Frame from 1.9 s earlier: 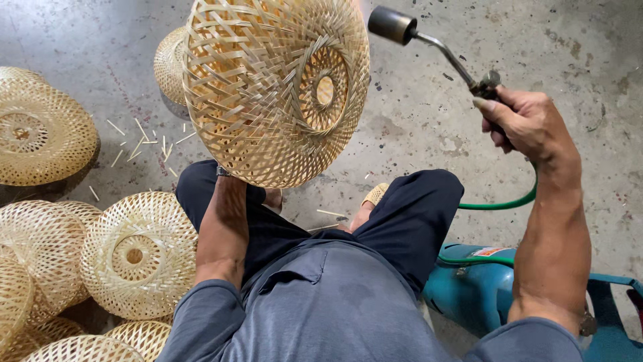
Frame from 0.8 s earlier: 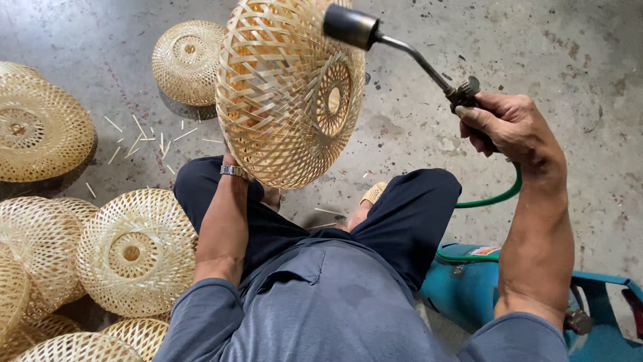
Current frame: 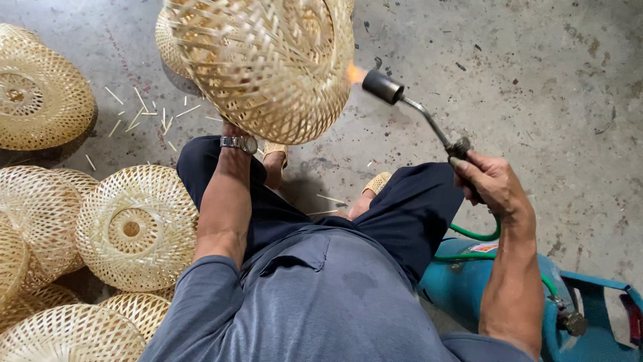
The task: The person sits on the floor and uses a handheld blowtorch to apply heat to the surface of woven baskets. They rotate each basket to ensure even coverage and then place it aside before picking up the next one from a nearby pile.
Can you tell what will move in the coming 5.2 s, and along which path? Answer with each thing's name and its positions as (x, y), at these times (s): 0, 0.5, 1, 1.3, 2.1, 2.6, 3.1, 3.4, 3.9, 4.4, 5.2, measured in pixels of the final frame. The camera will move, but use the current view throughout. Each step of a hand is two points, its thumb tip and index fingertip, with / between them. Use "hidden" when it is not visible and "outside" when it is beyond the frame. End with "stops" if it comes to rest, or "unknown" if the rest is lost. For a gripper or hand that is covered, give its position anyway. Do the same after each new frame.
handheld gas blowtorch: (432, 123) (422, 59) (417, 111) (431, 127) (440, 103) (468, 38) (426, 125) (457, 114) (486, 37) (429, 132) (422, 105)
round woven bamboo basket: (263, 58) (297, 67) (280, 61) (274, 57) (297, 65) (316, 72) (288, 56) (284, 61) (317, 89) (286, 64) (279, 71)
left hand: (231, 85)/(255, 75) (238, 90)/(263, 82) (234, 81)/(250, 68) (222, 79)/(242, 64) (229, 81)/(255, 75) (251, 78)/(272, 69) (238, 76)/(257, 62) (235, 87)/(258, 74) (249, 76)/(272, 68) (230, 76)/(252, 65) (289, 72)/(278, 57)
right hand: (459, 162)/(458, 178) (458, 106)/(456, 119) (457, 150)/(454, 158) (462, 160)/(462, 175) (485, 139)/(479, 148) (505, 87)/(500, 108) (474, 156)/(474, 172) (490, 144)/(490, 159) (527, 85)/(517, 94) (476, 159)/(474, 171) (457, 148)/(452, 155)

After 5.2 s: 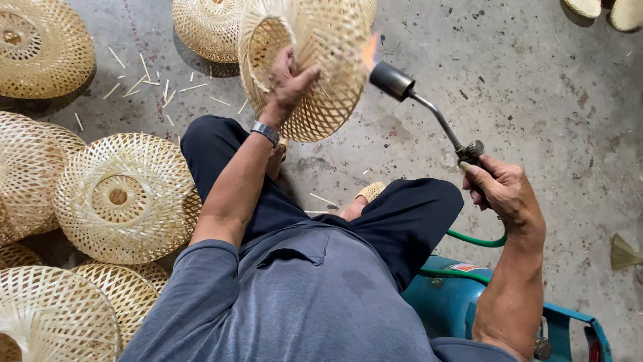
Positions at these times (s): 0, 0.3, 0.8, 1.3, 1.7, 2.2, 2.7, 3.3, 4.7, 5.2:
handheld gas blowtorch: (440, 119) (429, 113) (428, 69) (390, 80) (403, 124) (380, 145) (404, 145) (402, 96) (382, 159) (428, 120)
round woven bamboo basket: (304, 62) (299, 57) (331, 67) (338, 85) (331, 85) (359, 94) (351, 101) (344, 109) (305, 74) (228, 120)
left hand: (315, 66)/(305, 49) (331, 101)/(324, 71) (330, 115)/(333, 104) (328, 121)/(329, 112) (324, 123)/(317, 118) (331, 134)/(325, 129) (329, 137)/(323, 137) (325, 129)/(319, 129) (264, 44)/(259, 52) unknown
right hand: (467, 165)/(461, 171) (456, 154)/(454, 163) (442, 117)/(442, 119) (416, 121)/(420, 111) (427, 160)/(434, 164) (389, 161)/(398, 157) (422, 181)/(432, 180) (417, 133)/(430, 133) (401, 198)/(401, 196) (437, 158)/(436, 170)

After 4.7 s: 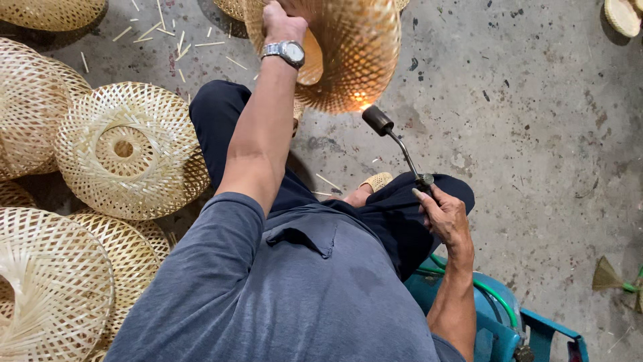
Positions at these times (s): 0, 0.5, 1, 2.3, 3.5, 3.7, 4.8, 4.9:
handheld gas blowtorch: (404, 151) (458, 118) (437, 94) (518, 99) (478, 106) (474, 126) (524, 86) (547, 81)
round woven bamboo basket: (327, 48) (237, 90) (114, 146) (84, 147) (90, 135) stops
round woven bamboo basket: (341, 1) (341, 1) (341, 1) (341, 1) outside outside (378, 84) (395, 47)
right hand: (417, 193)/(416, 192) (460, 158)/(457, 170) (446, 140)/(446, 144) (504, 139)/(500, 152) (453, 139)/(451, 145) (445, 159)/(443, 167) (501, 117)/(503, 127) (528, 114)/(529, 125)

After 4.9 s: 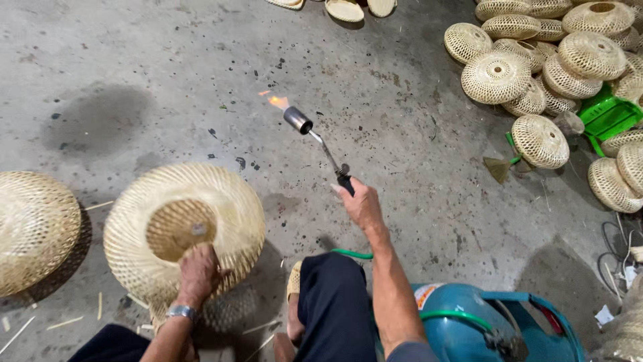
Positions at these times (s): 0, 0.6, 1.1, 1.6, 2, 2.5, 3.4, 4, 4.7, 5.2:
handheld gas blowtorch: (327, 152) (333, 237) (307, 252) (300, 238) (306, 215) (241, 239) (282, 278) (278, 301) (286, 309) (326, 262)
round woven bamboo basket: (185, 233) (105, 235) (90, 282) (100, 292) (114, 295) (150, 293) (96, 292) (130, 274) (148, 257) (129, 266)
left hand: (232, 269)/(212, 251) (211, 264)/(181, 246) (169, 297)/(160, 279) (165, 318)/(161, 303) (171, 329)/(167, 317) (194, 327)/(193, 315) (188, 274)/(148, 262) (132, 234)/(103, 223) (53, 246)/(61, 239) (68, 279)/(57, 280)
right hand: (336, 185)/(346, 186) (370, 293)/(371, 282) (350, 300)/(345, 291) (346, 277)/(344, 267) (351, 259)/(361, 258) (304, 270)/(311, 248) (330, 315)/(331, 299) (328, 335)/(334, 315) (328, 337)/(325, 326) (372, 282)/(366, 288)

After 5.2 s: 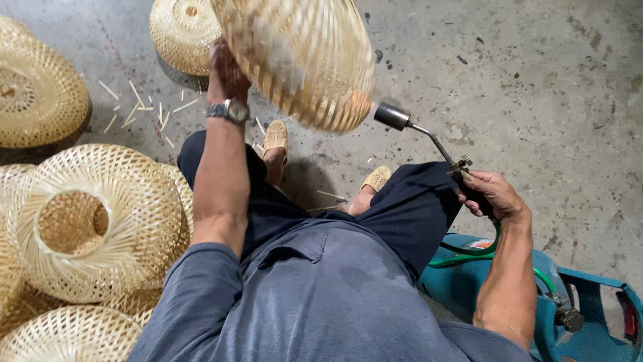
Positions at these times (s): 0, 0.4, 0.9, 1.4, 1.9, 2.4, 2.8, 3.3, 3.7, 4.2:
handheld gas blowtorch: (434, 140) (461, 126) (472, 100) (437, 127) (474, 89) (475, 91) (453, 118) (421, 136) (420, 123) (438, 90)
round woven bamboo basket: (296, 56) (333, 95) (299, 71) (283, 47) (310, 84) (289, 70) (261, 71) (252, 59) (261, 61) (277, 60)
left hand: (251, 53)/(244, 51) (275, 62)/(292, 63) (320, 130)/(309, 105) (312, 107)/(296, 87) (259, 76)/(267, 51) (212, 84)/(237, 73) (217, 94)/(241, 79) (199, 88)/(225, 65) (204, 91)/(234, 76) (199, 87)/(228, 73)
right hand: (467, 174)/(457, 179) (495, 159)/(482, 164) (501, 138)/(497, 148) (468, 162)/(466, 169) (503, 138)/(498, 152) (501, 137)/(501, 156) (480, 160)/(480, 177) (453, 182)/(455, 196) (458, 158)/(460, 172) (469, 135)/(468, 147)

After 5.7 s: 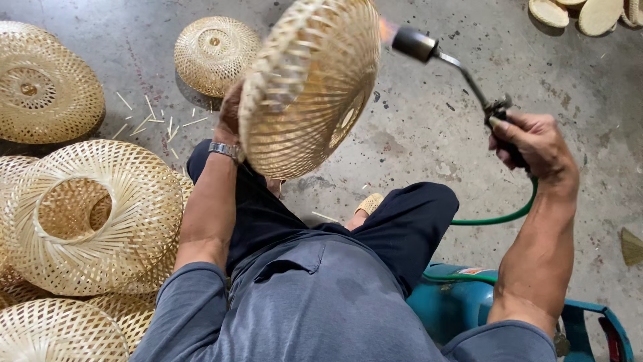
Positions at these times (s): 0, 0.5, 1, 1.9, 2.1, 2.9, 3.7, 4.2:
handheld gas blowtorch: (468, 78) (420, 150) (440, 125) (476, 92) (445, 130) (421, 93) (433, 108) (402, 119)
round woven bamboo basket: (309, 86) (295, 71) (289, 67) (281, 73) (255, 50) (287, 56) (290, 56) (269, 69)
left hand: (241, 83)/(260, 78) (244, 69)/(264, 64) (237, 88)/(254, 81) (250, 68)/(249, 56) (258, 61)/(258, 50) (314, 100)/(300, 83) (320, 76)/(311, 68) (295, 71)/(291, 73)
right hand: (495, 122)/(488, 129) (465, 176)/(465, 187) (467, 161)/(463, 172) (496, 134)/(489, 142) (466, 171)/(461, 181) (446, 141)/(443, 144) (445, 156)/(443, 166) (421, 159)/(420, 163)

